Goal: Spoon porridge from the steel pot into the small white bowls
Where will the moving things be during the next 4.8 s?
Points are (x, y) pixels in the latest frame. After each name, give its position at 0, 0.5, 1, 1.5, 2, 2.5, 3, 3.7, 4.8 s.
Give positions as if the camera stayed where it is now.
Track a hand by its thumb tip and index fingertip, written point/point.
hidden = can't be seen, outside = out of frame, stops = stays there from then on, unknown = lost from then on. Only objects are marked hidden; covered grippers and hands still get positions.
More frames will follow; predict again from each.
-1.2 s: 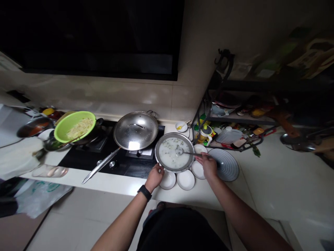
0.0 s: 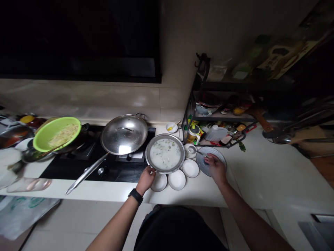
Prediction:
small steel ladle: (198, 152) (185, 149) (176, 151) (183, 150) (199, 150) (196, 152) (179, 147) (181, 150) (190, 150)
right hand: (208, 155)/(206, 155) (194, 156)/(190, 154) (184, 147)/(184, 149) (197, 149)/(197, 150) (214, 150)/(214, 152) (200, 161)/(196, 158) (182, 151)/(179, 150) (195, 147)/(196, 149) (197, 160)/(192, 157)

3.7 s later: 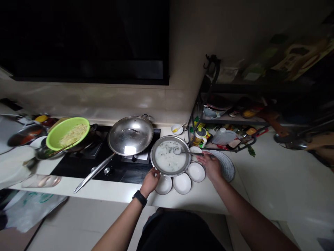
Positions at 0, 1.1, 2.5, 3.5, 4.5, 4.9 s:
small steel ladle: (187, 153) (198, 154) (207, 156) (190, 159) (205, 154) (204, 155)
right hand: (203, 151)/(203, 153) (204, 165)/(200, 161) (225, 157)/(225, 158) (197, 158)/(196, 158) (222, 156)/(222, 157) (210, 166)/(207, 164)

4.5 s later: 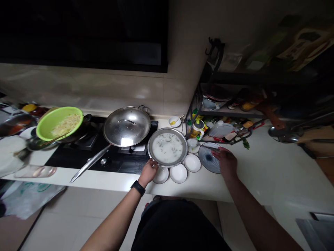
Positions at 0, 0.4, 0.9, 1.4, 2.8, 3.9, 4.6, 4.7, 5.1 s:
small steel ladle: (202, 146) (201, 147) (184, 153) (185, 156) (186, 151) (204, 147) (189, 149) (187, 151) (185, 157)
right hand: (219, 147)/(218, 148) (206, 157)/(203, 155) (192, 154)/(190, 154) (201, 154)/(201, 156) (192, 154)/(190, 153) (218, 147)/(217, 148) (198, 154)/(195, 152) (194, 154)/(192, 153) (199, 154)/(198, 156)

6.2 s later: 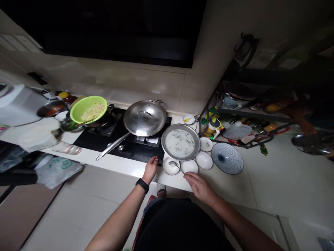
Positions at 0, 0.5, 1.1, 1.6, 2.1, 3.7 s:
small steel ladle: (180, 169) (184, 158) (189, 153) (188, 154) (184, 163) (187, 154)
left hand: (156, 158)/(158, 157) (157, 156)/(159, 159) (161, 153)/(161, 159) stops
right hand: (189, 180)/(182, 178) (194, 174)/(186, 169) (200, 151)/(198, 153) (204, 152)/(203, 154) (199, 161)/(196, 162) (203, 152)/(201, 153)

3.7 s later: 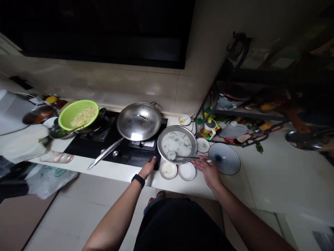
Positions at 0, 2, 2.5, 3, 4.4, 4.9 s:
small steel ladle: (184, 158) (184, 163) (178, 175) (191, 153) (179, 171) (190, 151)
right hand: (200, 156)/(198, 157) (203, 161)/(200, 162) (187, 189)/(181, 187) (199, 156)/(196, 155) (190, 176)/(186, 176) (197, 163)/(192, 161)

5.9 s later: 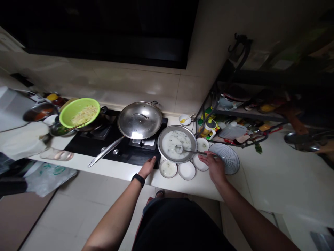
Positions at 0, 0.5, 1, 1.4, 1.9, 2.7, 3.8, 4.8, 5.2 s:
small steel ladle: (190, 151) (182, 167) (177, 171) (191, 151) (188, 155) (182, 168) (188, 157) (180, 169) (177, 172)
right hand: (207, 151)/(205, 152) (201, 162)/(199, 164) (188, 187)/(179, 183) (198, 157)/(194, 157) (204, 152)/(203, 154) (197, 165)/(194, 167) (197, 156)/(195, 155) (193, 168)/(190, 168) (190, 189)/(181, 186)

